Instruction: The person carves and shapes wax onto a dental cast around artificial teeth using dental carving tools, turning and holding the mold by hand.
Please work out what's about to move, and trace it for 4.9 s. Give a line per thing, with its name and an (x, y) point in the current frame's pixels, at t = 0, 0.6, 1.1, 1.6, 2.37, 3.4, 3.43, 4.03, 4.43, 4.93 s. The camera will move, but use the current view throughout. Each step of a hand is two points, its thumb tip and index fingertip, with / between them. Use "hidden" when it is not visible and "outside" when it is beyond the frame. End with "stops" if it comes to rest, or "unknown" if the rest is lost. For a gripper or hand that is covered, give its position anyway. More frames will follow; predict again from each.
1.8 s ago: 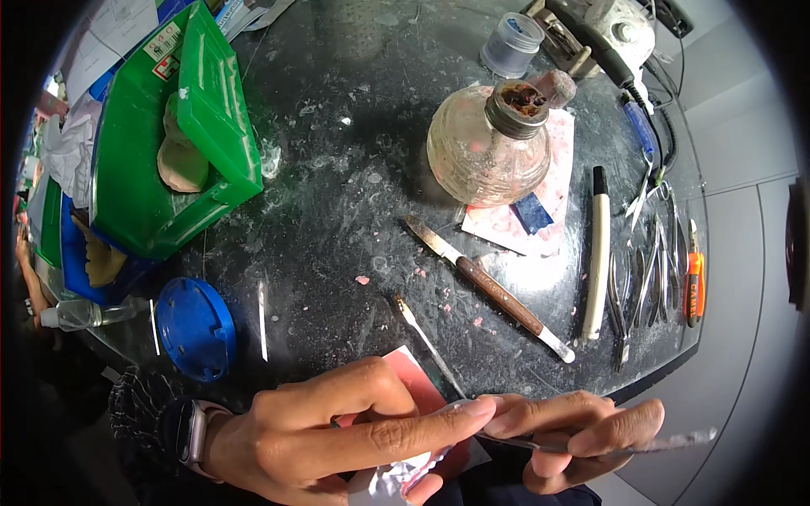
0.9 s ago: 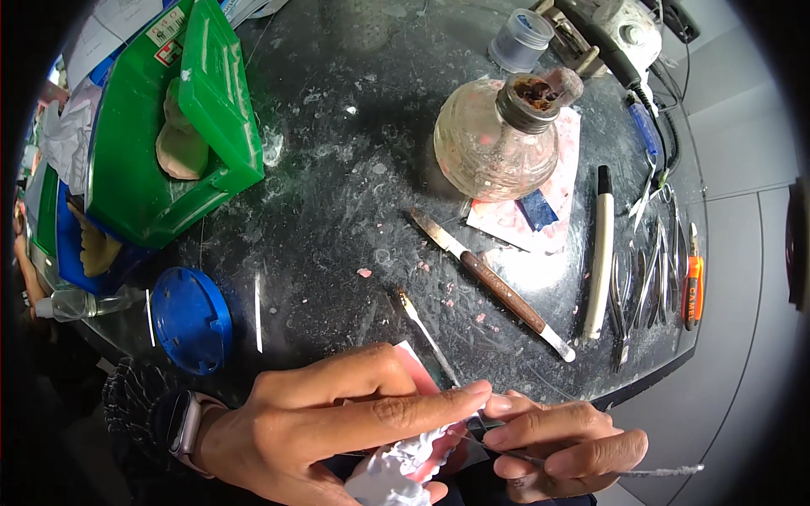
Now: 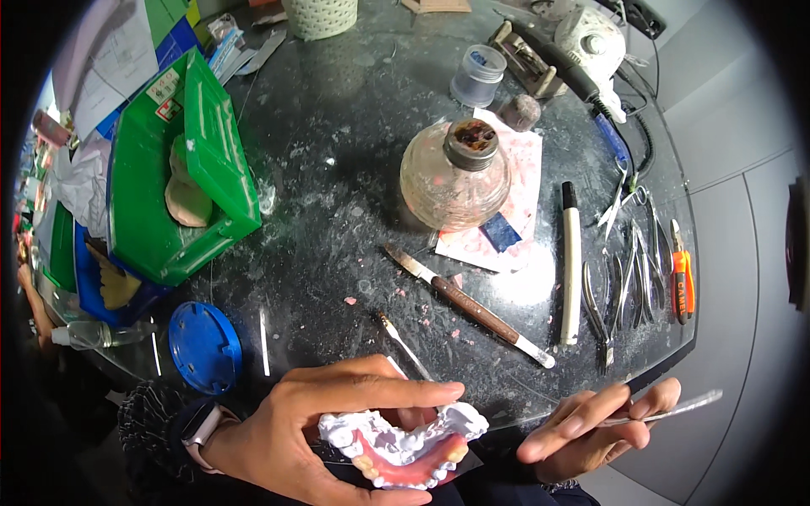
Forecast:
white dental cast with pink wax and teeth: (402, 445) (394, 463) (381, 475) (384, 475) (409, 449) (386, 451) (386, 450) (394, 456) (392, 450) (392, 446)
flat metal wax carver: (633, 417) (569, 470) (518, 476) (474, 454) (567, 478) (466, 465) (466, 465) (466, 472) (460, 462) (464, 463)
left hand: (414, 503)/(457, 393) (424, 475)/(444, 407) (415, 458)/(434, 417) (401, 462)/(426, 414) outside/(437, 387) (421, 490)/(402, 394) (421, 490)/(403, 392) (416, 489)/(401, 387) outside/(412, 402) (419, 505)/(411, 398)
right hand: (650, 446)/(635, 409) (499, 478)/(544, 468) (487, 486)/(503, 477) (495, 480)/(484, 459) (529, 475)/(507, 491) (444, 480)/(479, 475) (436, 482)/(472, 476) (460, 490)/(504, 482) (448, 486)/(487, 480) (461, 493)/(497, 482)

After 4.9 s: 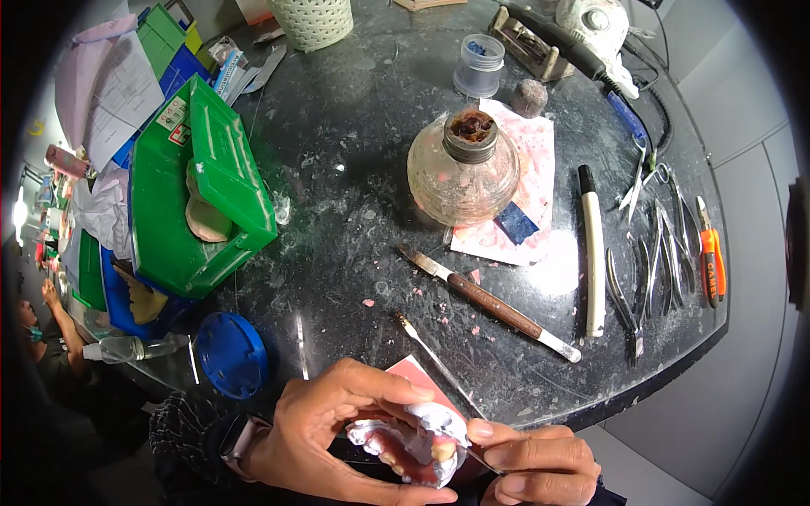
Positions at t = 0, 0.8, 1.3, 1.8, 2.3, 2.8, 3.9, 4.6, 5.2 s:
white dental cast with pink wax and teeth: (413, 444) (410, 422) (439, 418) (443, 437) (447, 439) (436, 423) (422, 412) (425, 415) (438, 429)
flat metal wax carver: (483, 463) (508, 488) (572, 442) (550, 492) (472, 497) (465, 489) (464, 482) (525, 488) (541, 492)
left hand: (439, 504)/(430, 397) (443, 469)/(405, 371) (371, 374)/(450, 362) (416, 504)/(455, 360) outside/(442, 375) (444, 478)/(430, 371) (440, 457)/(407, 376) (439, 468)/(410, 376) (433, 494)/(438, 382)
right hand: (479, 493)/(514, 483) outside/(528, 496) (558, 435)/(566, 412) (537, 499)/(514, 472) outside/(510, 500) (455, 492)/(497, 493) (466, 493)/(504, 479) (455, 499)/(500, 479) outside/(507, 483)

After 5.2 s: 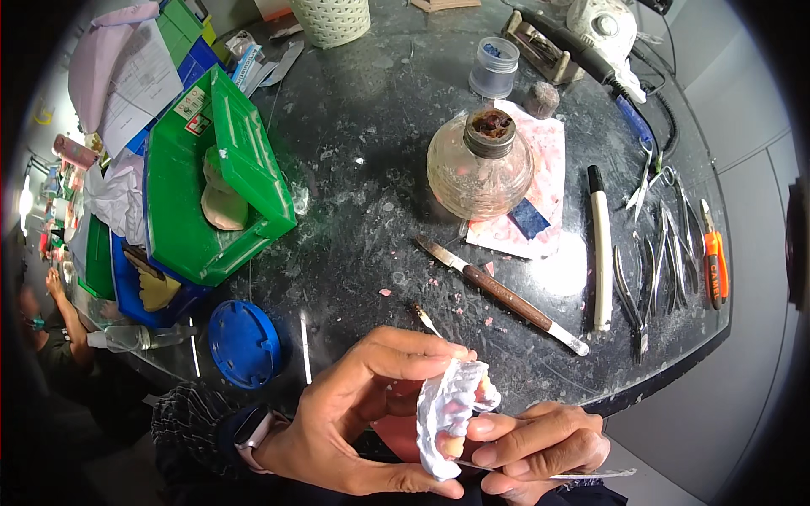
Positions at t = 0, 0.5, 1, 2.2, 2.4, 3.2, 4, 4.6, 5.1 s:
white dental cast with pink wax and teeth: (452, 412) (458, 418) (452, 407) (436, 440) (433, 438) (418, 446) (414, 445) stops
flat metal wax carver: (551, 476) (562, 473) (559, 481) (670, 425) (672, 416) (485, 464) (482, 459) (553, 473) (558, 473)
left hand: (445, 480)/(454, 364) (437, 494)/(461, 350) (444, 479)/(453, 342) (408, 418)/(473, 381) (415, 409)/(473, 395) (447, 490)/(471, 429) (455, 484)/(468, 428) stops
right hand: (481, 492)/(517, 468) (530, 504)/(569, 461) (477, 469)/(512, 461) (662, 439)/(660, 411) (658, 425)/(654, 414) (484, 486)/(517, 475) (492, 474)/(504, 465) (499, 465)/(502, 455) (492, 473)/(501, 461)

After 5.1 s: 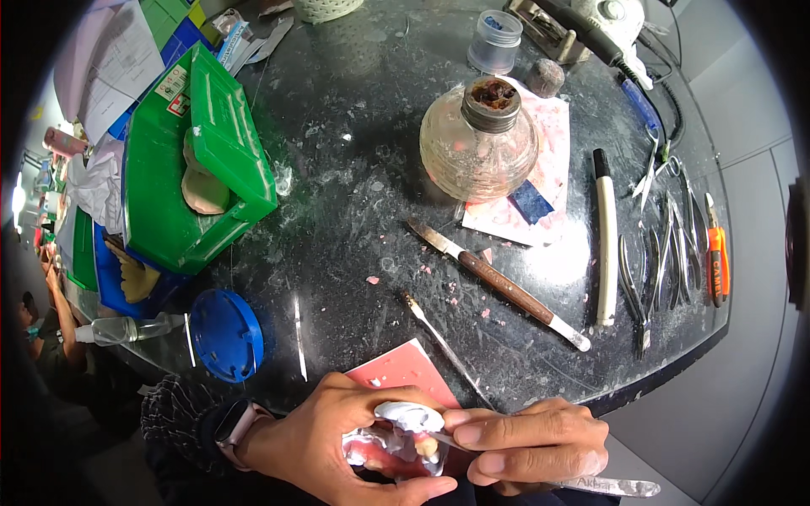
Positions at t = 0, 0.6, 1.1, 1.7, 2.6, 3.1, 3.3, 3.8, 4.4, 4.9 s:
white dental cast with pink wax and teeth: (396, 440) (388, 435) (388, 440) (404, 440) (411, 384) (417, 382) (417, 386) (436, 413) (435, 427) (415, 422)
flat metal wax carver: (551, 477) (542, 464) (547, 458) (579, 451) (661, 345) (565, 335) (552, 330) (543, 318) (554, 318) (547, 319)
left hand: (442, 491)/(455, 433) (427, 483)/(443, 422) (428, 488)/(445, 424) (435, 466)/(456, 420) (433, 429)/(426, 296) (432, 427)/(443, 307) (430, 426)/(441, 293) (436, 422)/(478, 351) (440, 432)/(479, 404) (440, 430)/(454, 378)
right hand: (481, 475)/(489, 465) (478, 462)/(480, 456) (473, 472)/(485, 455) (556, 478)/(581, 440) (625, 354)/(612, 346) (540, 362)/(549, 341) (541, 363)/(555, 338) (540, 361)/(559, 336) (550, 352)/(562, 343) (543, 355)/(557, 341)

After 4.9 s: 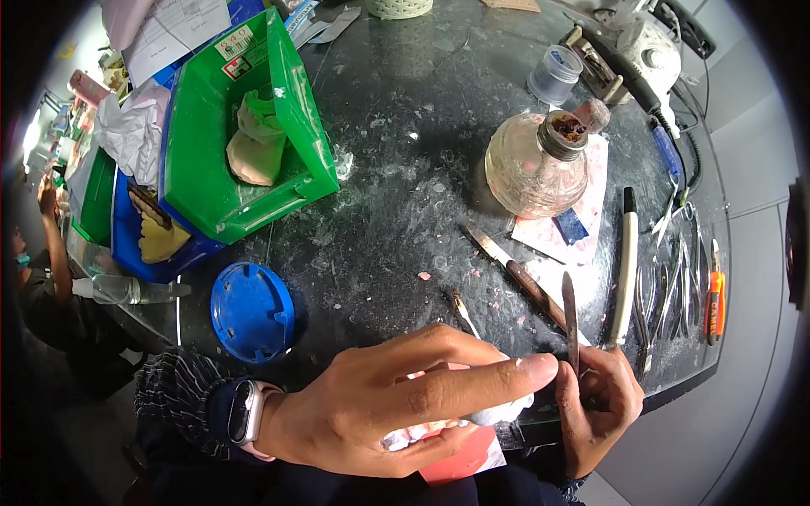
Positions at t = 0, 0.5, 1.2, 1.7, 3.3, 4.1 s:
white dental cast with pink wax and teeth: (466, 415) (450, 415) (439, 394) (441, 384) (473, 418) (458, 454)
flat metal wax carver: (571, 335) (567, 336) (564, 334) (561, 333) (648, 415) (596, 469)
left hand: (477, 427)/(523, 369) (472, 432)/(516, 360) (471, 412)/(464, 327) (465, 413)/(459, 302) (465, 461)/(479, 407) (460, 490)/(494, 399)
right hand: (563, 368)/(578, 357) (561, 368)/(579, 354) (560, 369)/(576, 353) (560, 368)/(574, 351) (671, 403)/(648, 402) (511, 462)/(541, 446)

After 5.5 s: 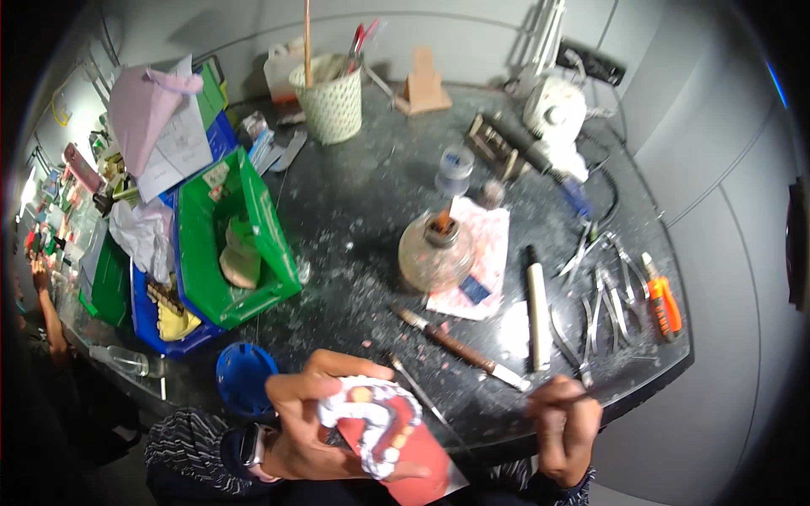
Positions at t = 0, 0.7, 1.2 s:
white dental cast with pink wax and teeth: (372, 421) (317, 342) (312, 318)
flat metal wax carver: (576, 397) (474, 382) (474, 382)
small rounded spirit lamp cap: (491, 194) (486, 193) (449, 213)
left hand: (417, 464)/(341, 377) (382, 387)/(287, 290) (376, 355)/(271, 266)
right hand: (539, 404)/(537, 401) (489, 196)/(491, 179) (466, 211)/(466, 190)

